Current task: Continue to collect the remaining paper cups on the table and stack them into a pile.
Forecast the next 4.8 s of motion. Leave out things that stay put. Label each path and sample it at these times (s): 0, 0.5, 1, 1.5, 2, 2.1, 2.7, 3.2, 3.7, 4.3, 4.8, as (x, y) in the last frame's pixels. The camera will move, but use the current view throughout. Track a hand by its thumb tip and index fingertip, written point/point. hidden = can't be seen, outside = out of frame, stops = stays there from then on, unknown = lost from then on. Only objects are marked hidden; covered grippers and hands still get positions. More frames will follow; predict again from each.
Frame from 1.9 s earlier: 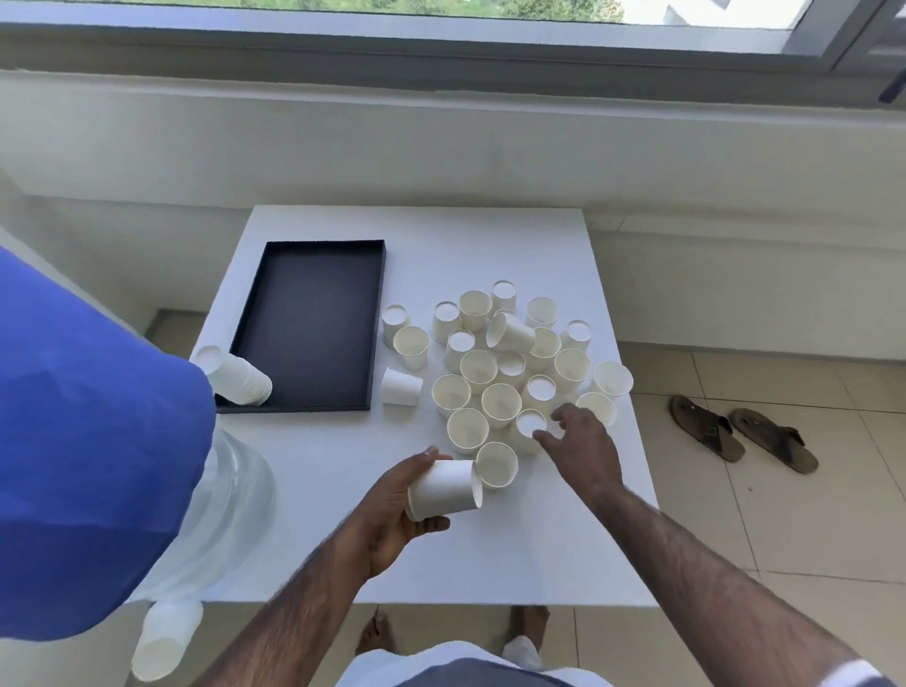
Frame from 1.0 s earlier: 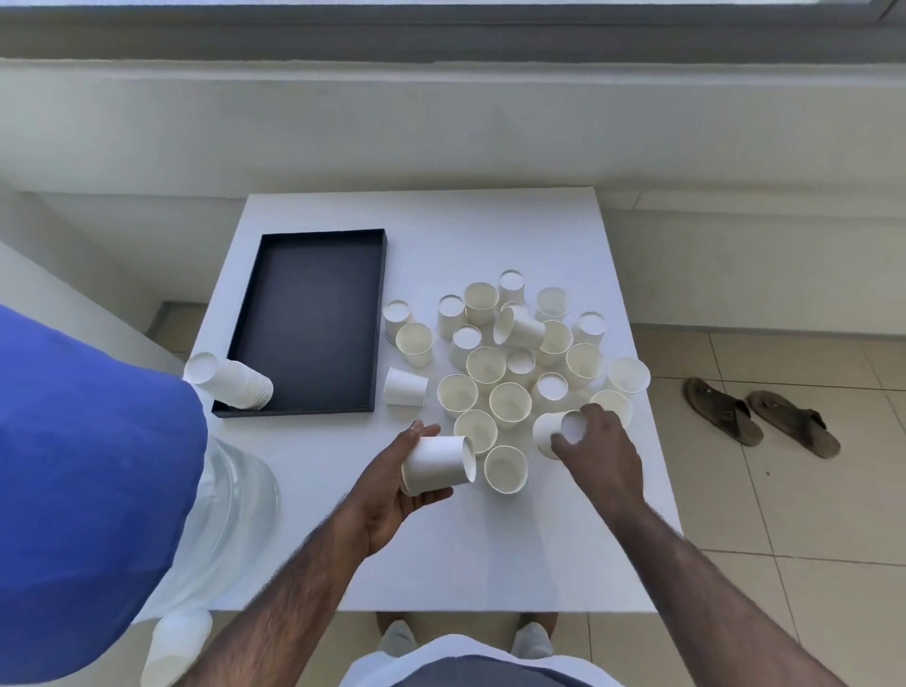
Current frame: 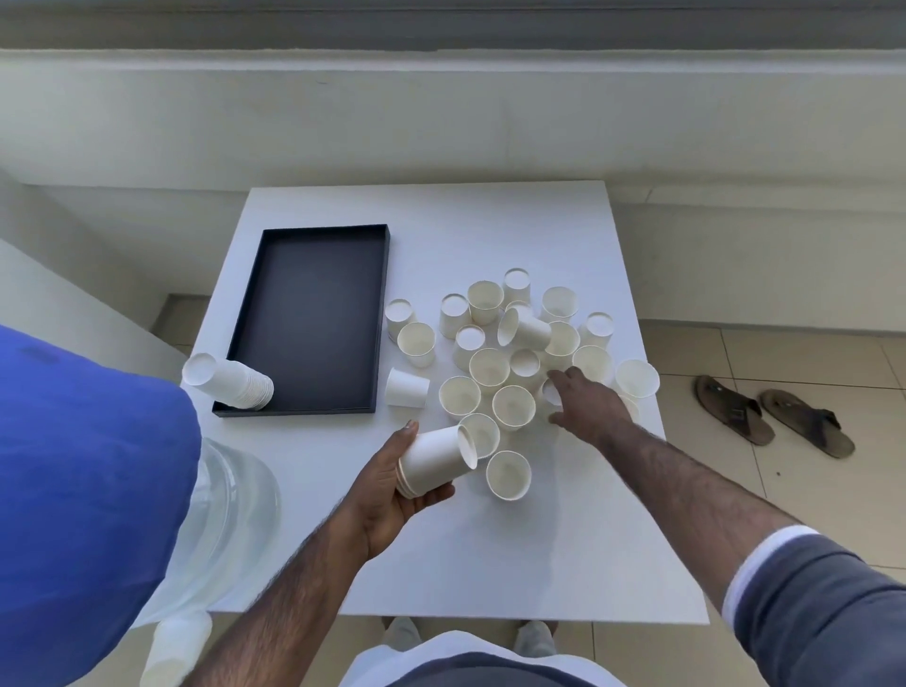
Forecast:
white paper cup stack: (433, 462) (430, 455) (500, 485) (612, 517) (610, 537) (586, 523) (557, 496) (568, 508) (536, 482) (553, 503) (517, 478)
white paper cup: (552, 395) (548, 434) hidden hidden hidden hidden hidden hidden hidden hidden hidden
white paper cup: (508, 476) (508, 476) (508, 476) (510, 475) (525, 483) (528, 477) hidden hidden hidden hidden hidden
white paper cup: (480, 435) (480, 435) (480, 435) (480, 435) (480, 435) (480, 435) (483, 436) (498, 461) hidden hidden hidden
white paper cup: (459, 397) (459, 397) (459, 397) (459, 397) (459, 397) (459, 397) (459, 397) (459, 397) (459, 397) (458, 417) hidden
left hand: (419, 426)/(436, 441) (413, 419)/(430, 435) (486, 409)/(509, 439) (503, 525)/(506, 492) (521, 475)/(517, 439) (520, 468)/(510, 421) (488, 480)/(489, 441) (488, 471)/(478, 441) (512, 462)/(509, 438) (459, 424)/(454, 427) (517, 454)/(500, 443)
right hand: (557, 418)/(557, 382) (560, 440)/(566, 409) (508, 530)/(506, 438) (597, 558)/(614, 479) (602, 574)/(610, 495) (582, 562)/(588, 482) (549, 536)/(562, 460) (566, 548)/(561, 484) (534, 524)/(536, 453) (550, 544)/(560, 470) (518, 518)/(523, 451)

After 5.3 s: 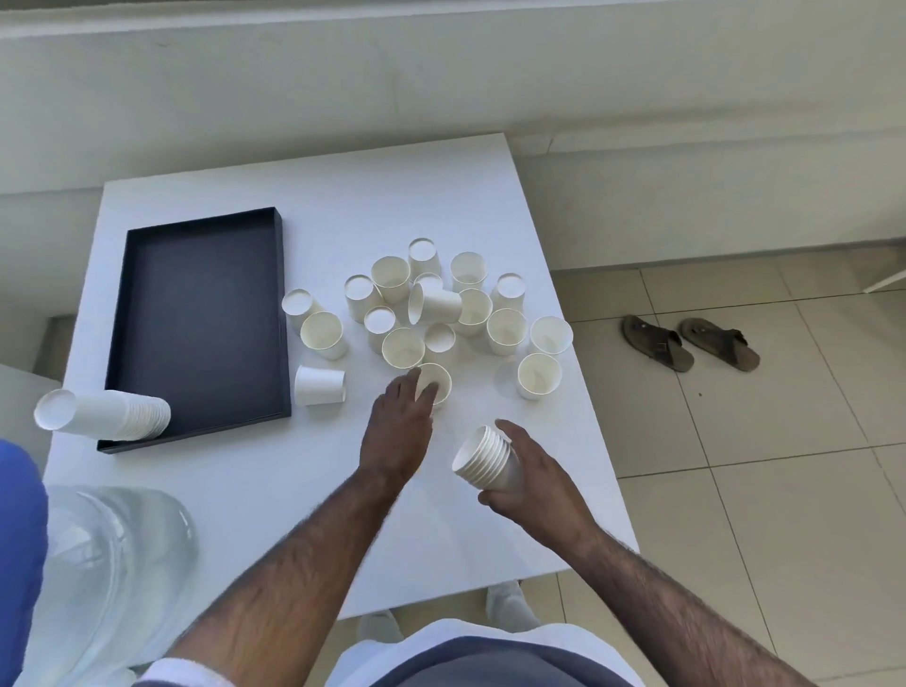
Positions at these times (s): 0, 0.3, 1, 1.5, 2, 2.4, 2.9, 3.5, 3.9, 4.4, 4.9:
white paper cup stack: (488, 462) (506, 468) (414, 454) (314, 500) (292, 486) (301, 470) (298, 472) (285, 485) (341, 480) (400, 468) (423, 491)
white paper cup: (435, 303) (435, 303) (435, 303) (435, 303) (420, 292) (321, 380) hidden hidden hidden hidden hidden
white paper cup: (403, 348) (403, 348) (403, 348) (403, 348) (403, 348) (403, 348) (403, 348) (379, 366) (380, 422) hidden hidden
left hand: (418, 435)/(428, 401) (430, 412)/(433, 408) (416, 443)/(383, 386) (326, 465)/(322, 441) (323, 474)/(292, 426) (341, 472)/(299, 411) (338, 477)/(291, 406) (324, 496)/(283, 428) (381, 502)/(347, 419) (438, 496)/(425, 420) (457, 524)/(426, 436)
right hand: (482, 497)/(496, 422) (497, 504)/(514, 432) (400, 488)/(422, 392) (362, 412)/(366, 385) (444, 301)/(441, 300) (339, 374)/(350, 388) (322, 390)/(327, 373) (385, 376)/(388, 371) (390, 411)/(389, 375) (416, 450)/(414, 412) (546, 422)/(547, 402)

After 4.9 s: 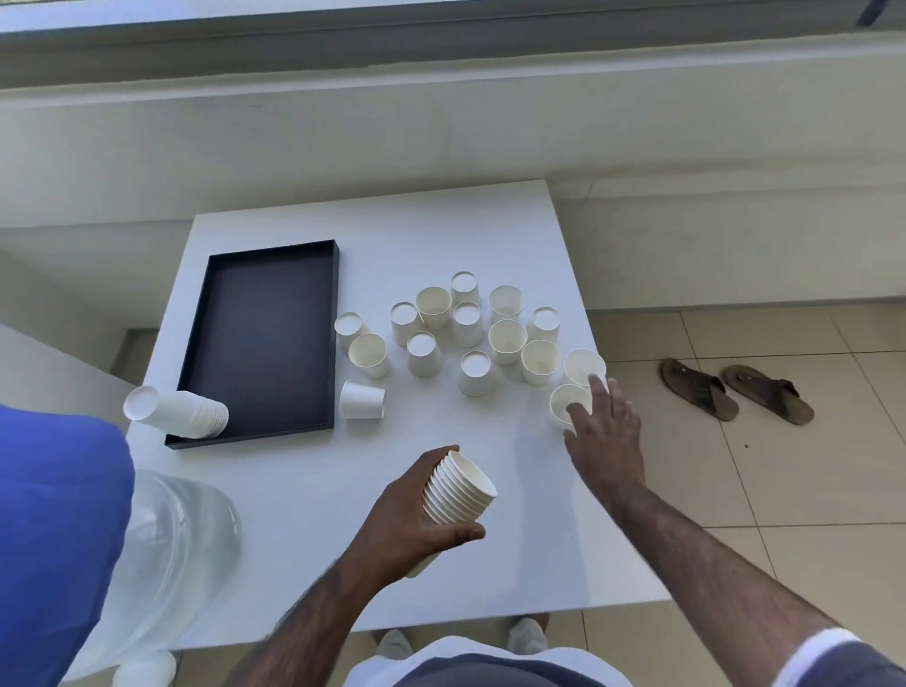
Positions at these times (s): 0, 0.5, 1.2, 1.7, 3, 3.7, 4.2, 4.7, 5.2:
white paper cup stack: (453, 500) (434, 509) (432, 490) (374, 478) (386, 434) (449, 448) (485, 467) (436, 464) (455, 446)
white paper cup: (569, 407) (554, 423) hidden hidden hidden hidden hidden hidden hidden
white paper cup: (583, 368) (583, 368) (583, 368) (584, 376) (464, 501) hidden hidden hidden hidden
left hand: (484, 535)/(459, 450) (465, 543)/(439, 458) (466, 517)/(438, 419) (354, 442)/(369, 435) (382, 408)/(371, 391) (357, 396)/(343, 396) (364, 409)/(361, 417) (408, 466)/(407, 472) (380, 378)/(373, 363)
right hand: (576, 452)/(578, 431) (551, 440)/(553, 435) (479, 446)/(466, 430) (561, 399)/(611, 385) (454, 533)/(465, 475) (445, 502)/(452, 421) (481, 517)/(490, 439) (443, 510)/(439, 434) (458, 498)/(473, 418)

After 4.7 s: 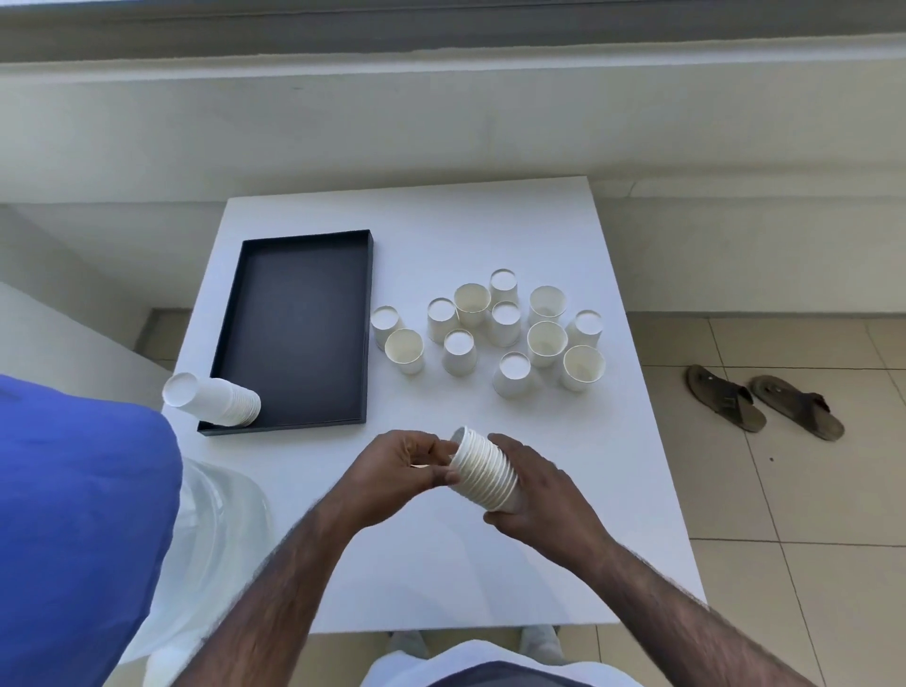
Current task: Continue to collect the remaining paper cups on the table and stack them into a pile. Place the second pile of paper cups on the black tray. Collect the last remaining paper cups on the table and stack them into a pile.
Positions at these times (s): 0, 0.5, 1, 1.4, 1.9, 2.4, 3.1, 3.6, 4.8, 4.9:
white paper cup stack: (486, 472) (508, 455) (536, 468) (483, 454) (423, 433) (272, 392) (250, 388) (259, 388) stops
white paper cup: (405, 350) (404, 348) (435, 379) hidden hidden hidden hidden hidden hidden hidden
left hand: (459, 473)/(459, 479) (418, 376)/(411, 360) (409, 380)/(413, 394) (458, 446)/(459, 458) (357, 417)/(375, 405) (294, 409)/(285, 393) (274, 407)/(272, 392) (342, 470)/(337, 452) (431, 395)/(433, 372) (428, 401)/(432, 380)
right hand: (491, 519)/(487, 440) (509, 508)/(525, 426) (531, 516)/(546, 439) (489, 502)/(493, 421) (425, 475)/(431, 415) (270, 394)/(262, 365) (247, 399)/(246, 373) (442, 487)/(436, 464) (517, 393)/(507, 374) (518, 408)/(506, 390)

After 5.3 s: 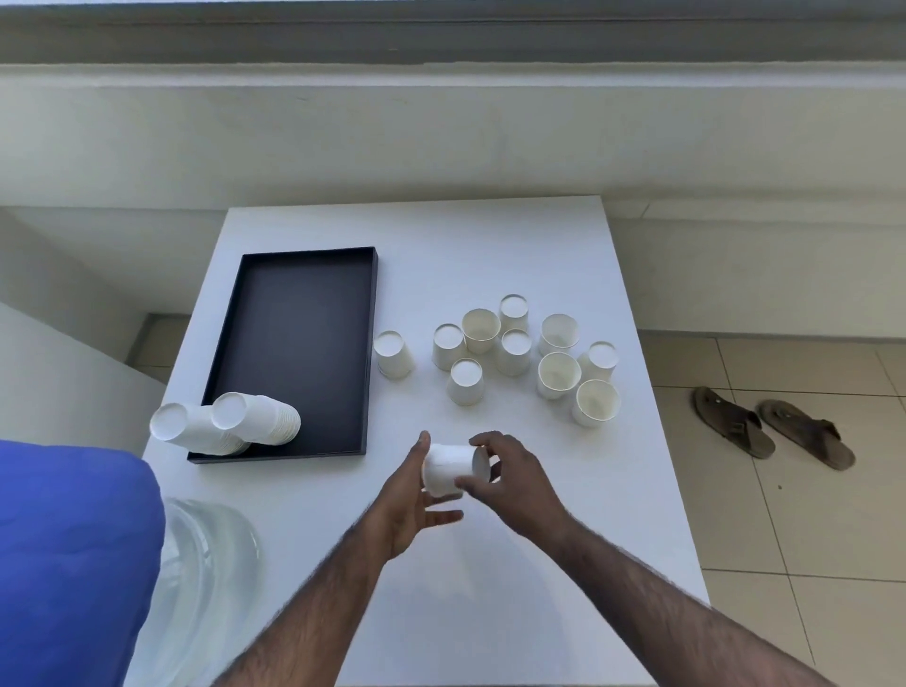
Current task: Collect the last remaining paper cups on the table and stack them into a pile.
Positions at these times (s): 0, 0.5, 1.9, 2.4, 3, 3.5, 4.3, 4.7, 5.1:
white paper cup: (456, 469) (387, 462) (507, 461) (487, 437) (500, 438) (495, 430) (530, 445) (497, 439) (494, 441)
white paper cup: (392, 354) (392, 354) (393, 362) (434, 422) (442, 400) hidden hidden hidden hidden
white paper cup: (449, 344) (449, 344) (449, 344) (449, 344) (449, 344) (449, 344) (446, 393) (428, 449) (437, 419)
left hand: (430, 438)/(452, 458) (350, 433)/(383, 454) (396, 367)/(389, 341) (437, 428)/(425, 383) (412, 402)/(429, 405) (439, 368)/(444, 389) (437, 379)/(422, 374) (437, 441)/(434, 427) (431, 407)/(440, 417)
right hand: (454, 484)/(465, 448) (461, 391)/(444, 358) (514, 470)/(518, 441) (493, 447)/(498, 421) (507, 448)/(512, 422) (505, 433)/(509, 412) (542, 446)/(542, 430) (507, 440)/(505, 419) (503, 443)/(502, 421)

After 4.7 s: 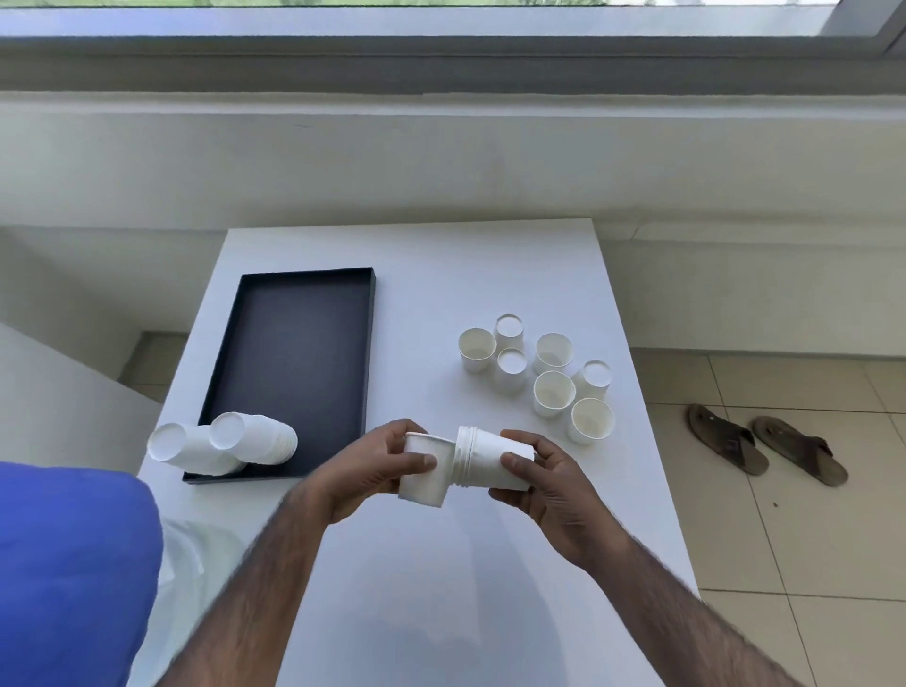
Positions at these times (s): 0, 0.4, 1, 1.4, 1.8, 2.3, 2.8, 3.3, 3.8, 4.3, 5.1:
white paper cup: (494, 459) (491, 463) (442, 475) (435, 489) (436, 481) (441, 464) (434, 465) (417, 457) (424, 445) (455, 452) (386, 481)
white paper cup: (426, 469) (434, 442) hidden hidden hidden hidden hidden hidden hidden hidden hidden
white paper cup: (590, 421) (590, 421) (590, 421) (586, 421) (582, 415) (527, 477) hidden hidden hidden hidden hidden
white paper cup: (552, 394) (552, 394) (552, 394) (552, 394) (552, 394) (552, 394) (552, 394) (540, 413) (528, 472) hidden hidden
left hand: (435, 461)/(432, 447) (429, 428)/(438, 437) (436, 455)/(438, 452) (430, 469)/(431, 466) (431, 460)/(432, 457) (439, 443)/(433, 428) (442, 459)/(421, 428) (418, 450)/(405, 422) (426, 437)/(414, 411) (471, 446)/(442, 394) (405, 445)/(397, 428)
right hand: (504, 459)/(502, 439) (501, 462)/(500, 441) (551, 429)/(558, 429) (560, 449)/(603, 413) (557, 425)/(588, 408) (522, 509)/(526, 449) (504, 423)/(521, 389) (535, 421)/(551, 427) (521, 480)/(529, 417) (463, 493)/(454, 411) (510, 387)/(497, 353)

